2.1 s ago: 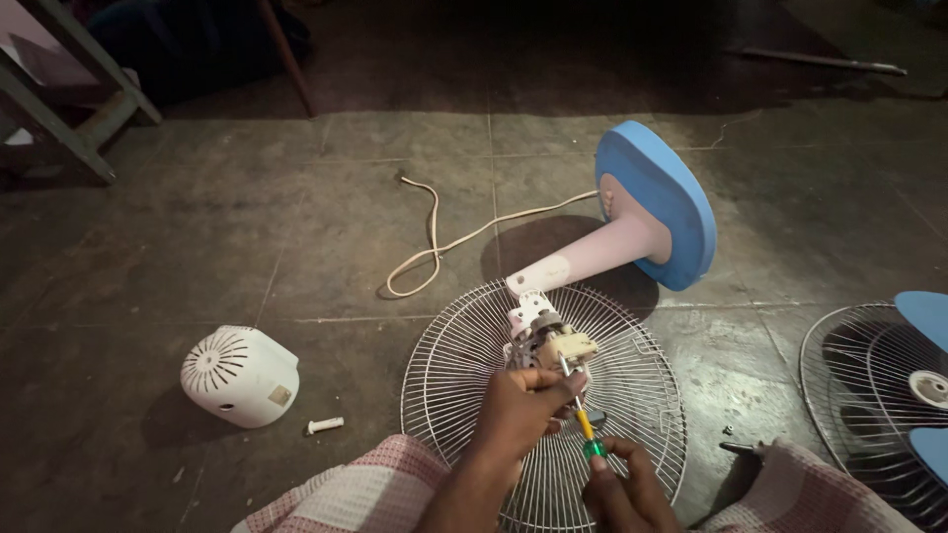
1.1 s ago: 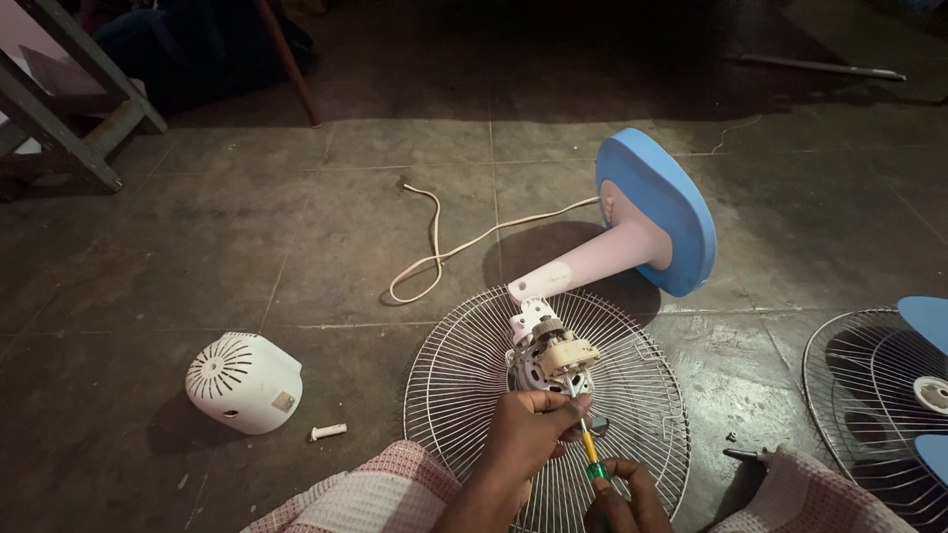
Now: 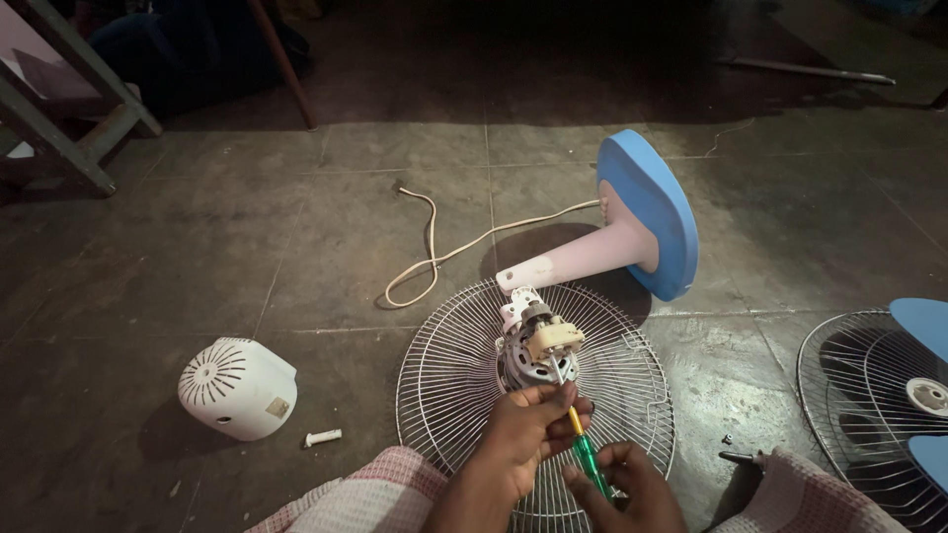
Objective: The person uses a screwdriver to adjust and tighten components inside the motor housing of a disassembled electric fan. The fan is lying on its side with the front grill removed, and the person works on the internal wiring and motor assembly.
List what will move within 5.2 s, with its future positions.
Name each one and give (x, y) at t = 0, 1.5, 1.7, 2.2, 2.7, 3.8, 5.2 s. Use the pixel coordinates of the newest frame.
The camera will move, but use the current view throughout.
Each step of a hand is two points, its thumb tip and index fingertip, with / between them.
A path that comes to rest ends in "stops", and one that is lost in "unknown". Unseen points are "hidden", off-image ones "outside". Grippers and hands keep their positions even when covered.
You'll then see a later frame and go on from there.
green-handled screwdriver: (579, 434) (580, 414) (582, 414) (569, 419) (583, 414) (579, 424) (642, 416)
left hand: (569, 388)/(575, 398) (536, 349)/(531, 317) (535, 350)/(531, 317) (536, 346)/(532, 315) (536, 352)/(529, 320) (536, 352)/(525, 318) (554, 400)/(481, 332)
right hand: (564, 464)/(594, 454) (597, 418)/(573, 440) (581, 421)/(584, 424) (589, 412)/(557, 420) (568, 419)/(592, 413) (578, 391)/(550, 406) (620, 401)/(614, 378)

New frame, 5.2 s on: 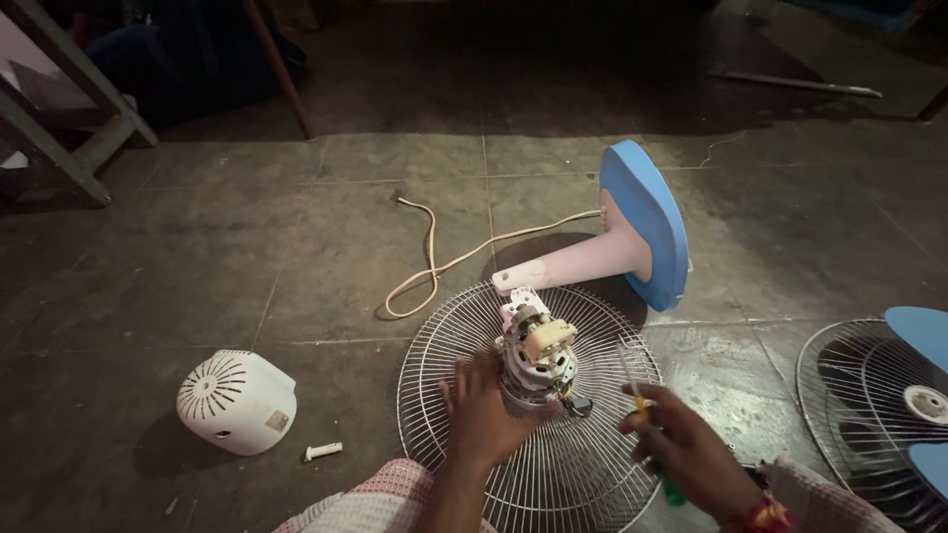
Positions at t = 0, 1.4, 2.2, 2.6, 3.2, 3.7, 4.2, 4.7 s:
green-handled screwdriver: (649, 425) (630, 448) (633, 449) (628, 443) (620, 451) (596, 419) (600, 454) (584, 419)
pink and blue fan body with motor and rear grill: (535, 326) (551, 346) (550, 348) stops
left hand: (560, 409)/(486, 340) (562, 412)/(564, 366) (565, 415)/(561, 367) (551, 394)/(549, 356) (554, 390)/(545, 355) (553, 389)/(542, 357) (549, 391)/(537, 358) (557, 402)/(536, 359)
right hand: (627, 411)/(620, 387) (631, 464)/(630, 440) (626, 464)/(630, 441) (619, 453)/(625, 437) (618, 426)/(601, 460) (603, 433)/(607, 440) (594, 420)/(586, 459) (579, 426)/(573, 425)

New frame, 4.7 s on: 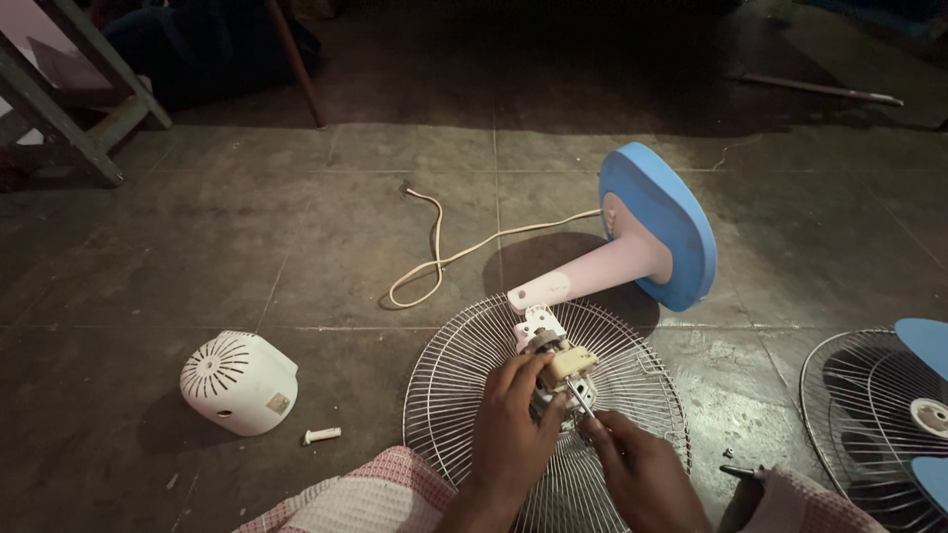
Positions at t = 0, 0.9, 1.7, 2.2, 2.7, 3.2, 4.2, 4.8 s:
green-handled screwdriver: (590, 415) (602, 448) (595, 431) (597, 442) (621, 431) (780, 389) (728, 381) (716, 407)
left hand: (563, 397)/(543, 354) (576, 397)/(596, 399) (577, 391)/(593, 399) (581, 393)/(593, 408) (583, 388)/(579, 406) (527, 366)/(516, 367) (527, 384)/(482, 349) (343, 437)/(338, 421)
right hand: (584, 422)/(578, 421) (601, 420)/(578, 439) (594, 437)/(586, 445) (581, 448)/(588, 436) (612, 443)/(611, 442) (755, 372)/(745, 380) (716, 380)/(726, 386) (693, 399)/(697, 389)

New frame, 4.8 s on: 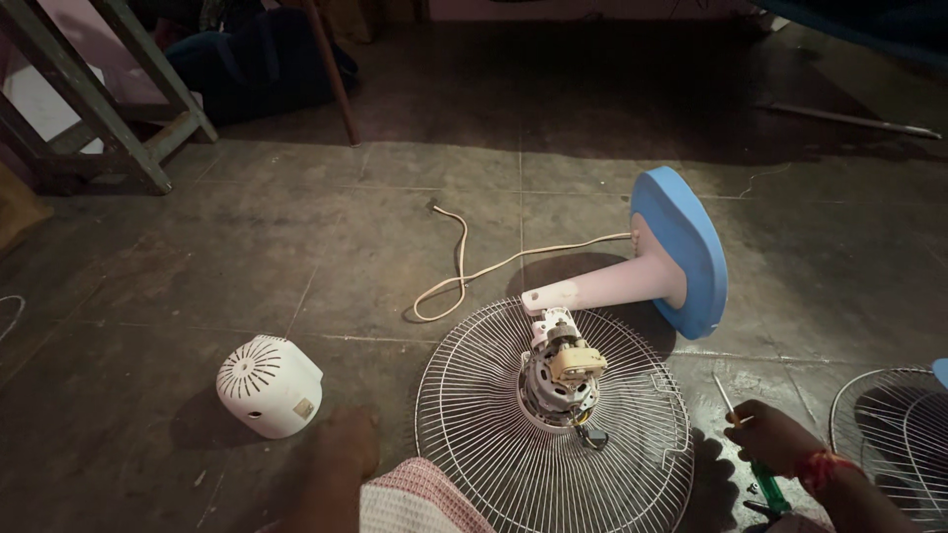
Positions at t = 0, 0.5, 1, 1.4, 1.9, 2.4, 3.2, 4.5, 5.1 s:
small white plastic knob pin: (372, 430) (379, 430) (389, 442) hidden hidden hidden (378, 453) stops
black wired capacitor: (595, 438) (595, 438) (595, 438) (595, 438) (595, 438) (595, 438) (601, 454) (604, 464) (581, 489)
left hand: (373, 438)/(368, 424) (368, 437)/(360, 432) (374, 452)/(364, 439) (391, 443)/(365, 430) (404, 430)/(366, 416) (443, 385)/(398, 372) (586, 458)/(579, 444) (601, 484)/(595, 462) (581, 505)/(581, 483)
right hand: (721, 430)/(725, 420) (720, 435)/(721, 415) (724, 428)/(718, 410) (768, 463)/(761, 445) (763, 485)/(773, 487) (751, 434)/(755, 431) (604, 456)/(608, 447) (587, 494)/(577, 443) (597, 446)/(584, 441)

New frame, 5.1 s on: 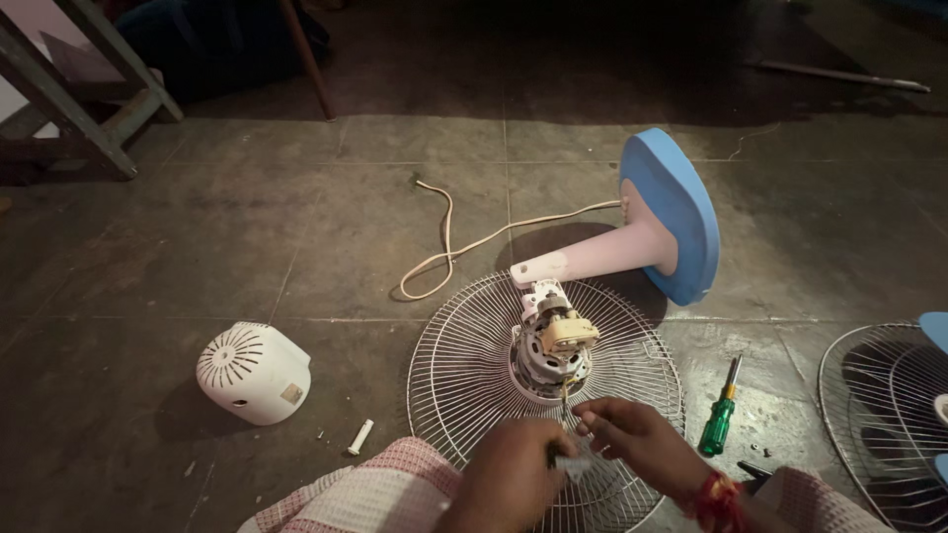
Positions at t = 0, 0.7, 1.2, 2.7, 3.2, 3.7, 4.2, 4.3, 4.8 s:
black wired capacitor: (570, 463) (586, 450) (589, 444) (589, 459) stops
left hand: (571, 478)/(571, 456) (570, 419)/(570, 414) (569, 421)/(577, 424) (579, 427)/(585, 439) (562, 419)/(570, 439) (575, 430)/(577, 439) stops
right hand: (586, 418)/(573, 413) (588, 427)/(574, 439) (590, 423)/(596, 401) (589, 403)/(581, 420) (595, 418)/(598, 418) (590, 419)/(582, 413) (588, 417)/(580, 413) (588, 414)/(581, 413) (584, 413)/(584, 429)

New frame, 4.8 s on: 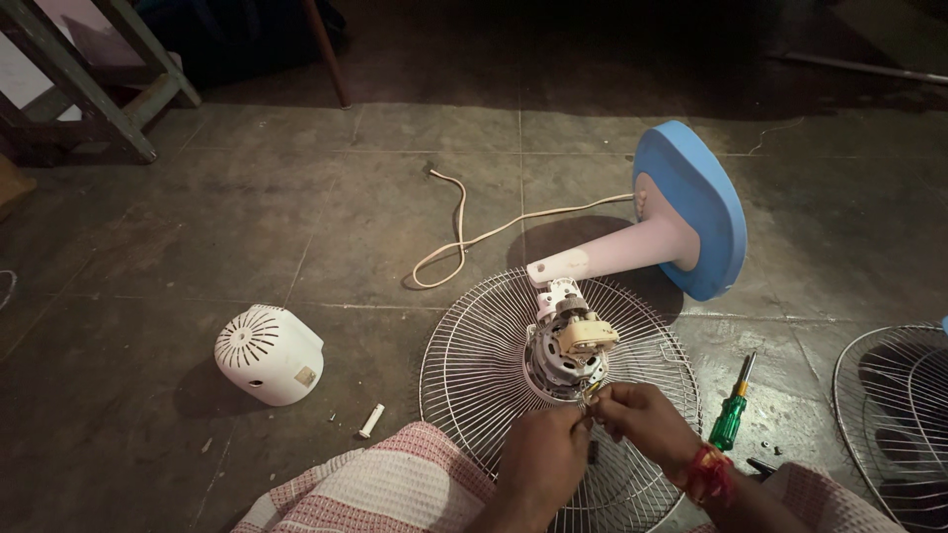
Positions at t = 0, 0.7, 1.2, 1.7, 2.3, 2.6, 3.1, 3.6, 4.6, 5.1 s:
black wired capacitor: (592, 452) (596, 456) (589, 448) (587, 446) (583, 462) (576, 462) (601, 450) (594, 447) (586, 452) (591, 455)
left hand: (586, 426)/(584, 432) (588, 420)/(583, 425) (585, 417)/(577, 425) (588, 420)/(579, 427) (575, 417)/(584, 433) (573, 409)/(583, 432) (585, 434)/(580, 425) (590, 418)/(581, 428) (583, 429)/(586, 432) (579, 422)/(595, 437)
right hand: (595, 406)/(595, 421) (594, 411)/(597, 422) (600, 404)/(588, 412) (602, 399)/(592, 412) (595, 405)/(586, 414) (593, 409)/(590, 414) (607, 402)/(600, 416) (598, 409)/(593, 411) (597, 412)/(589, 401) (595, 411)/(583, 411)

